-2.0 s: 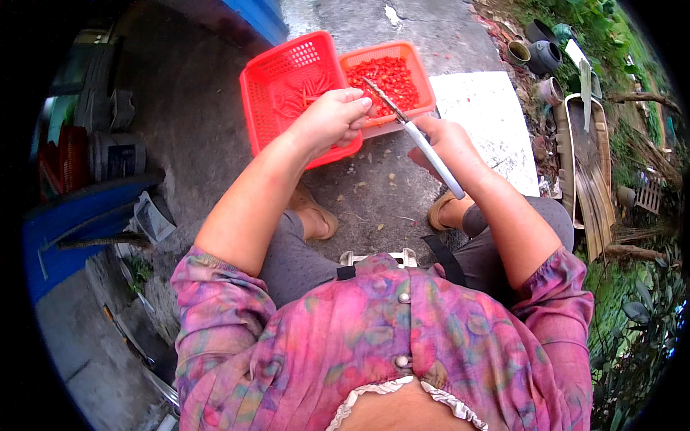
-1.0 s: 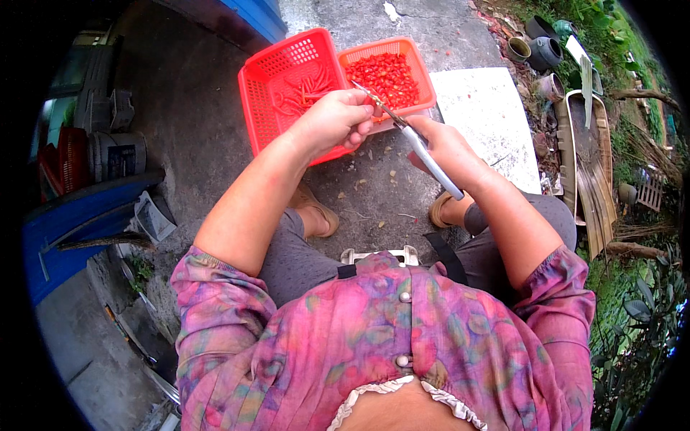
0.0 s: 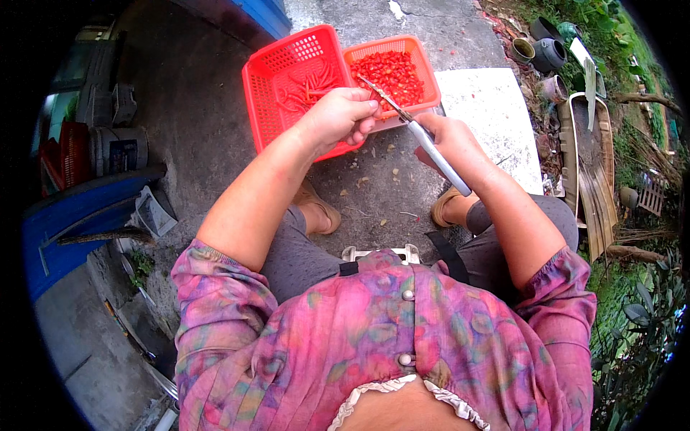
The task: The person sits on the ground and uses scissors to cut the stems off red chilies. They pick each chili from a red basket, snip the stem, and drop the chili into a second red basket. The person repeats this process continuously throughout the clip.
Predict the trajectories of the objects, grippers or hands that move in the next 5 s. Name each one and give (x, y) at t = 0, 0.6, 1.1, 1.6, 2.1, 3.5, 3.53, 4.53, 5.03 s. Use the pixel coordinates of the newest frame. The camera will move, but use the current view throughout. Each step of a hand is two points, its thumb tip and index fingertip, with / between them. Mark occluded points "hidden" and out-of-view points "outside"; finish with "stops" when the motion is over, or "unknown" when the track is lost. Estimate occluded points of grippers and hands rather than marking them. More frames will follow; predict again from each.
grey-handled scissors: (412, 124) (410, 126) (413, 125) (428, 114) (425, 116) (418, 127) (419, 127) (415, 128) (414, 133)
left hand: (377, 105)/(378, 115) (380, 104)/(382, 114) (379, 96)/(378, 110) (355, 80)/(350, 92) (314, 119)/(325, 109) (321, 136)/(320, 127) (321, 137)/(320, 127) (295, 114)/(292, 112) (307, 138)/(307, 130)

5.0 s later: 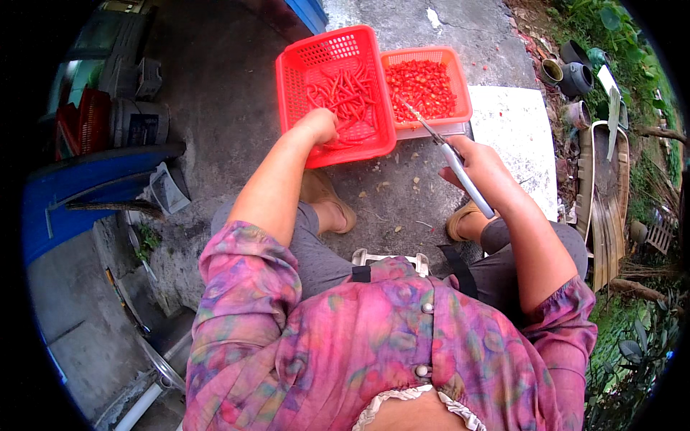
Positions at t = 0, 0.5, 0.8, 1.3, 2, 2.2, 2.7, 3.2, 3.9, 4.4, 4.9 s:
grey-handled scissors: (444, 147) (448, 149) (447, 147) (438, 138) (448, 133) (448, 133) (448, 134) (451, 133) (445, 138) (448, 134) (453, 130)
small bunch of red chilies: hidden hidden (334, 97) (392, 110) (410, 105) (410, 105) (412, 104) (411, 99) (414, 101) (415, 102) (409, 96)
left hand: (334, 136)/(335, 127) (342, 106)/(336, 102) (338, 98)/(334, 97) (387, 120)/(389, 129) (409, 108)/(406, 119) (409, 108)/(405, 119) (414, 105)/(412, 116) (407, 98)/(405, 110) (413, 100)/(412, 114) (408, 101)/(409, 116) (400, 97)/(403, 108)
right hand: (445, 171)/(449, 149) (447, 173)/(452, 151) (447, 170)/(451, 145) (435, 169)/(428, 133) (444, 159)/(442, 131) (446, 162)/(443, 137) (446, 160)/(443, 136) (449, 160)/(445, 137) (448, 162)/(443, 142) (451, 160)/(447, 135) (452, 159)/(448, 133)

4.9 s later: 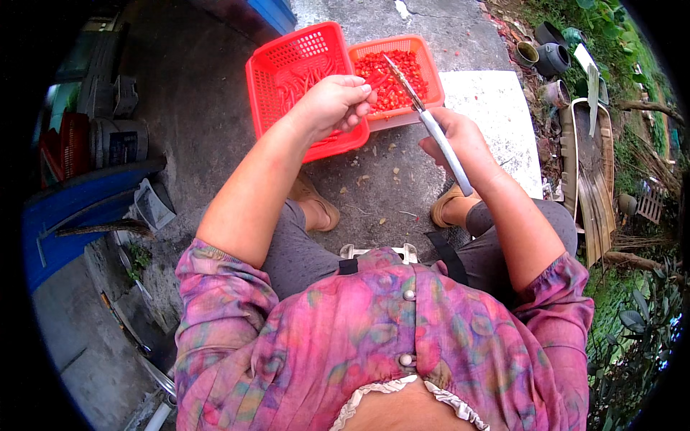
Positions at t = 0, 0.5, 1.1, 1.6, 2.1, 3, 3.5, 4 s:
small bunch of red chilies: (376, 86) (381, 98) (385, 104) (381, 99) (384, 103) (391, 105) hidden hidden
left hand: (368, 88)/(371, 99) (377, 93)/(380, 108) (384, 96)/(386, 110) (379, 93)/(383, 104) (380, 98)/(388, 107) (392, 95)/(384, 113) (338, 75)/(339, 75) (309, 55)/(312, 49)
right hand: (426, 144)/(420, 119) (423, 147)/(419, 125) (422, 151)/(417, 130) (421, 152)/(419, 133) (424, 150)/(421, 131) (417, 158)/(412, 137) (422, 145)/(421, 127) (426, 132)/(426, 113)

